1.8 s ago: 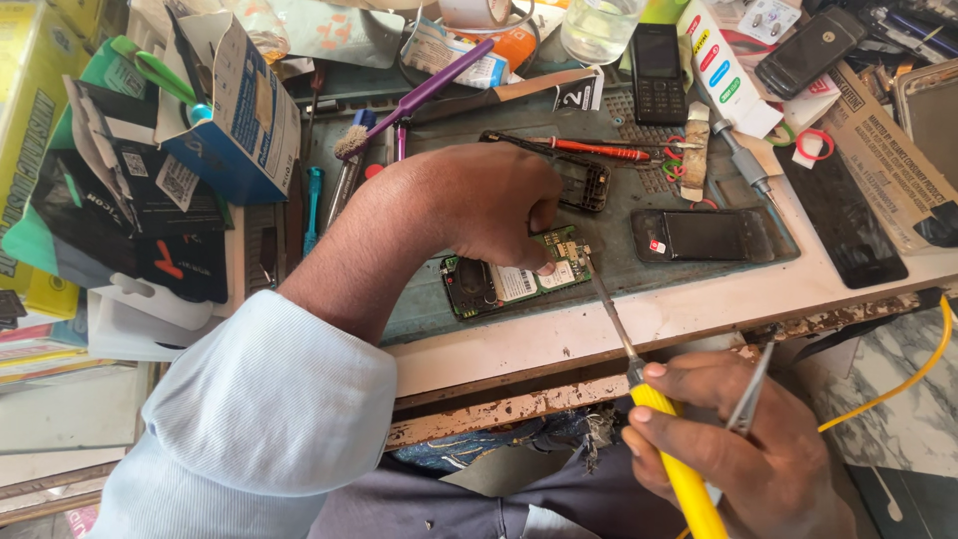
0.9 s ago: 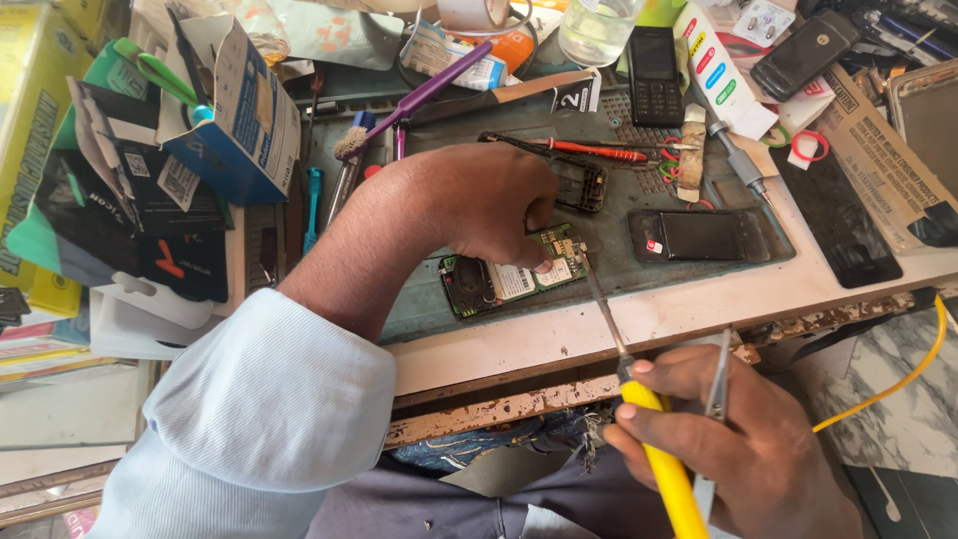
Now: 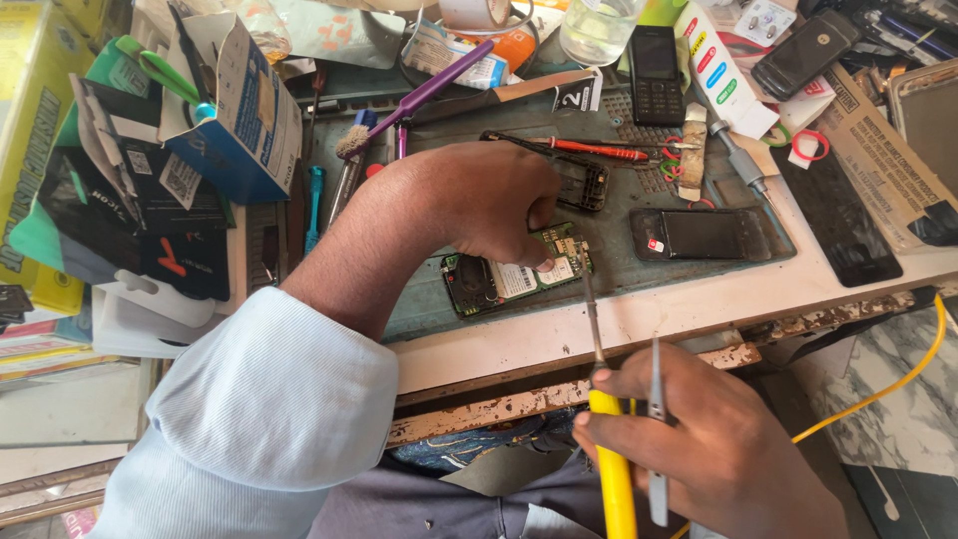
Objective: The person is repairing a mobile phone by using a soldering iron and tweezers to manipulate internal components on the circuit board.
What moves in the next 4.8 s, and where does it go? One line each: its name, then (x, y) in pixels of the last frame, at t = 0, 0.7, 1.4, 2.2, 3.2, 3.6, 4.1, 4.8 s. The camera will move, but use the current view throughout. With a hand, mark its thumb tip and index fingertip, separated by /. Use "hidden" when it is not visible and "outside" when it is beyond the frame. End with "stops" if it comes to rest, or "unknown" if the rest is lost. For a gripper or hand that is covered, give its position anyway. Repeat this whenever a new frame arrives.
yellow soldering iron: (606, 407) (627, 405) (687, 377) (698, 361) (695, 364) (841, 309) (819, 267) (815, 242)
metal tweezers: (657, 425) (695, 420) (786, 385) (814, 388) (797, 389) (881, 442) (870, 332) (868, 300)
right hand: (608, 458)/(589, 427) (608, 453)/(607, 417) (660, 389)/(695, 365) (708, 349)/(748, 372) (694, 358)/(725, 371) (825, 332)/(854, 308) (798, 332)/(810, 289) (781, 352)/(807, 246)

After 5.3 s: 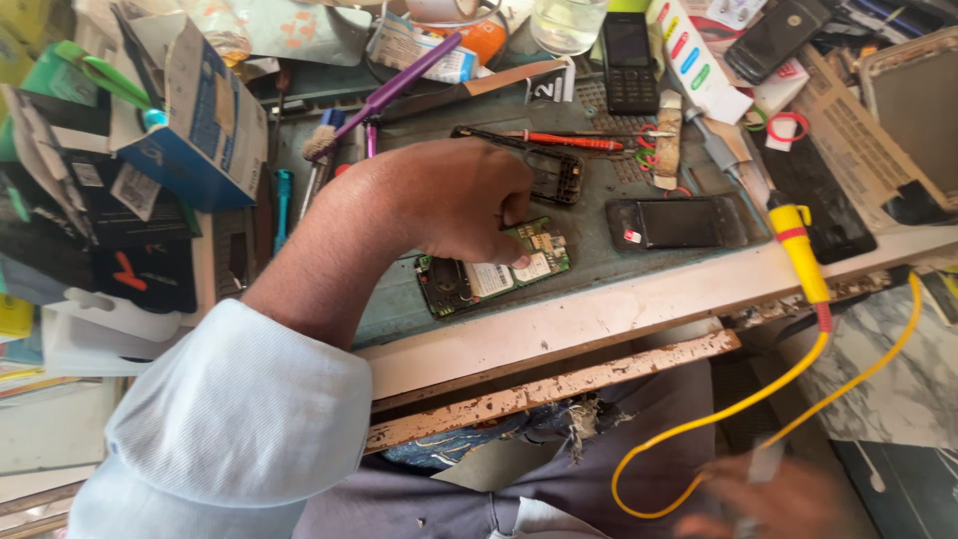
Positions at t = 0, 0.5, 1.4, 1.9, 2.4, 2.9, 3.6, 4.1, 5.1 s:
yellow soldering iron: (789, 228) (789, 228) (789, 228) (790, 218) (806, 247) (790, 230) (785, 223) stops
metal tweezers: (760, 476) (689, 503) (850, 450) (868, 259) (880, 303) (869, 280) (734, 272) (695, 287) (658, 306)
right hand: (693, 520)/(715, 480) (675, 527)/(656, 494) (826, 428)/(828, 408) (800, 247)/(831, 241) (816, 281)/(832, 285) (805, 255)/(825, 257) (698, 238)/(705, 204) (628, 250)/(620, 238) (586, 270)/(601, 252)

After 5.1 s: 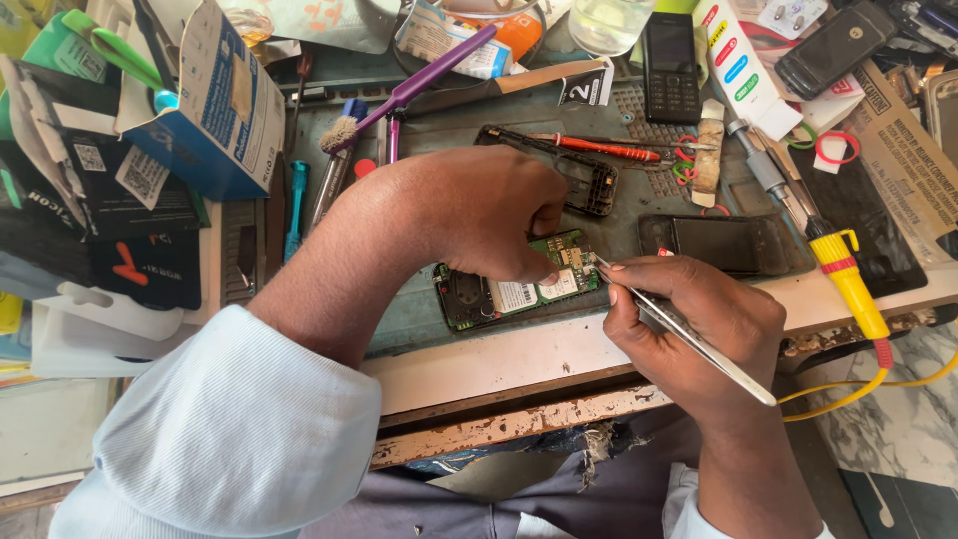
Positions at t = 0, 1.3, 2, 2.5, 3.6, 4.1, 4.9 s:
metal tweezers: (684, 329) (688, 321) (672, 315) (684, 323) (697, 334) (706, 337) (663, 289)
right hand: (609, 285)/(627, 268) (613, 282)/(628, 257) (606, 284)/(617, 259) (609, 287)/(625, 267) (610, 295)/(627, 285) (620, 295)/(635, 286) (600, 285)/(619, 265)

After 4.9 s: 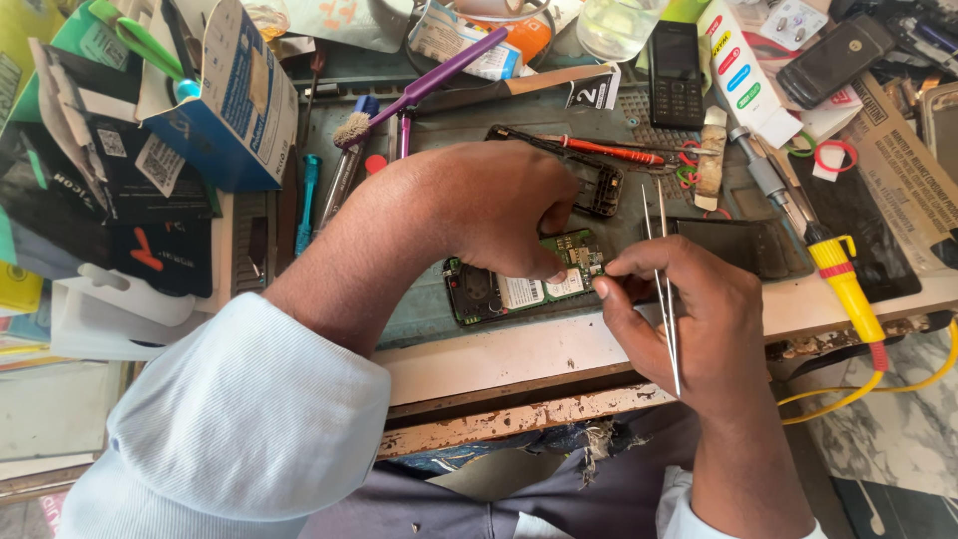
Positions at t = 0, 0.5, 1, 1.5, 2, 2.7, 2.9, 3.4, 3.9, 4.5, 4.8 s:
metal tweezers: (665, 290) (665, 279) (718, 272) (730, 262) (735, 257) (716, 331) (707, 348) (699, 352) (705, 349) (704, 346) (699, 343)
right hand: (602, 286)/(621, 266) (598, 275)/(626, 264) (654, 250)/(680, 204) (749, 242)/(757, 151) (760, 248)/(769, 141) (654, 298)/(657, 277) (636, 307)/(645, 292) (623, 309)/(637, 294) stops

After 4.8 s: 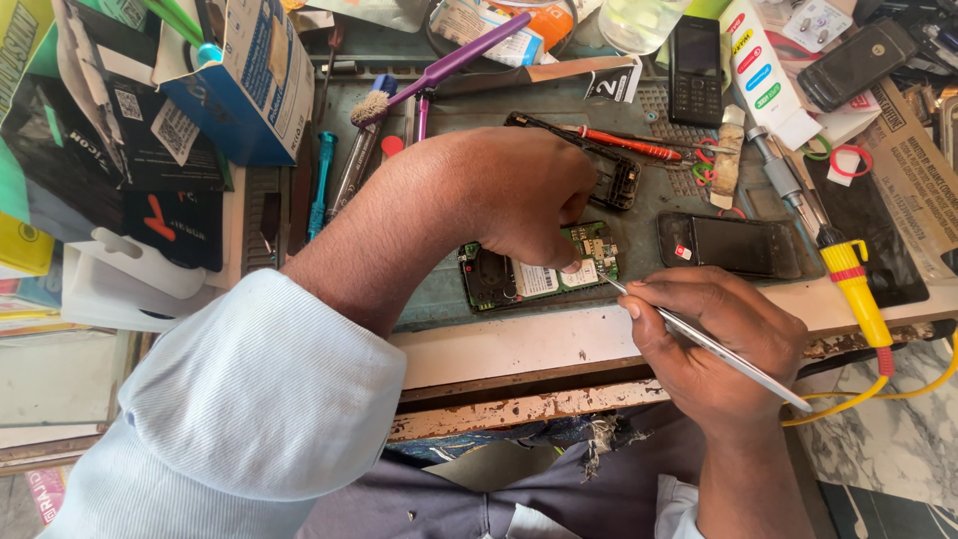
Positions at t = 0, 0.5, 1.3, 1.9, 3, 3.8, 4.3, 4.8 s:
metal tweezers: (707, 341) (706, 343) (697, 342) (697, 339) (712, 333) (700, 325) (687, 330) (680, 322)
opened phone with green circuit board: (537, 268) (537, 269) (537, 269) (537, 269) (538, 269) (537, 264) (523, 250) (510, 243)
left hand: (563, 272)/(552, 226) (565, 274)/(549, 225) (564, 274)/(547, 226) (563, 273)/(548, 223) (565, 269)/(549, 225) (543, 304)/(566, 226) (519, 291)/(571, 227) (505, 292)/(549, 229)
right hand: (630, 299)/(645, 284) (627, 298)/(643, 283) (625, 295)/(639, 281) (626, 293)/(641, 281) (640, 291)/(658, 270) (652, 293)/(671, 261) (636, 303)/(650, 276) (620, 310)/(634, 287)

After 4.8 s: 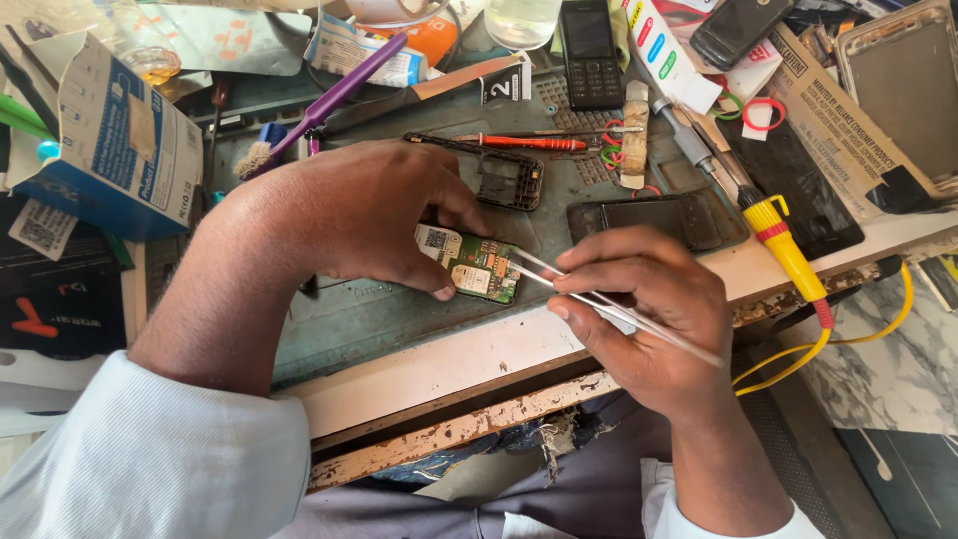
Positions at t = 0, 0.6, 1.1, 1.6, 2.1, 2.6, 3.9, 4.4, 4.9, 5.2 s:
metal tweezers: (617, 308) (638, 315) (641, 311) (626, 333) (613, 350) (603, 359) (599, 350) stops
opened phone with green circuit board: (446, 258) (470, 245) (486, 243) (500, 249) stops
left hand: (448, 307)/(485, 236) (474, 284)/(504, 199) (485, 281)/(469, 235) (503, 288)/(463, 240) (511, 289)/(465, 251) (509, 289)/(463, 251) (508, 286)/(468, 236) stops
right hand: (558, 306)/(566, 281) (576, 299)/(585, 285) (580, 293)/(586, 277) (573, 301)/(578, 289) (568, 310)/(572, 299) (557, 313)/(564, 302) (554, 300)/(561, 297) stops

